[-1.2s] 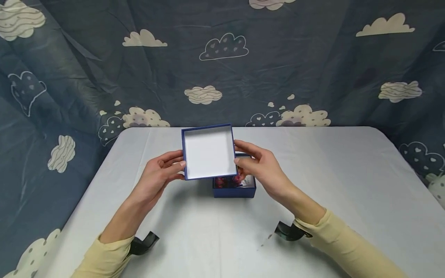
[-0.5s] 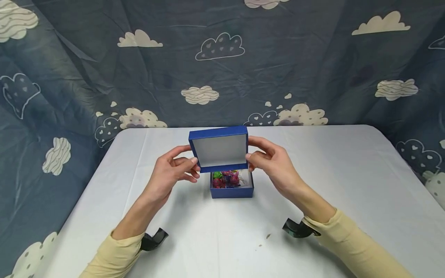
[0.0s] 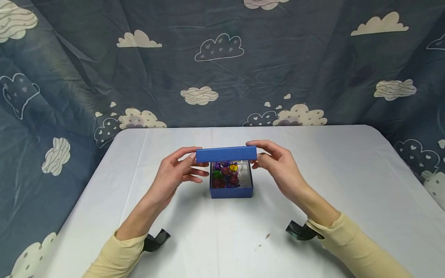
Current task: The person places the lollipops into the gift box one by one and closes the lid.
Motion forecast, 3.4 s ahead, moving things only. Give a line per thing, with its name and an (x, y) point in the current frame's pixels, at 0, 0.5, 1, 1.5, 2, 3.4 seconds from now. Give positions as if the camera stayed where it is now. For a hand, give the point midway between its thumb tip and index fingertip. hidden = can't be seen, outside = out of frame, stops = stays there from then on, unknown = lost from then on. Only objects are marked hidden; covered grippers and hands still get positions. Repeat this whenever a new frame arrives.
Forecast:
blue gift box lid: (227, 154) (230, 160) (231, 161) (232, 163) (231, 166) hidden
left hand: (206, 152) (212, 156) (214, 157) (216, 161) (217, 163) unknown
right hand: (258, 150) (259, 153) (260, 154) (258, 155) (257, 159) unknown

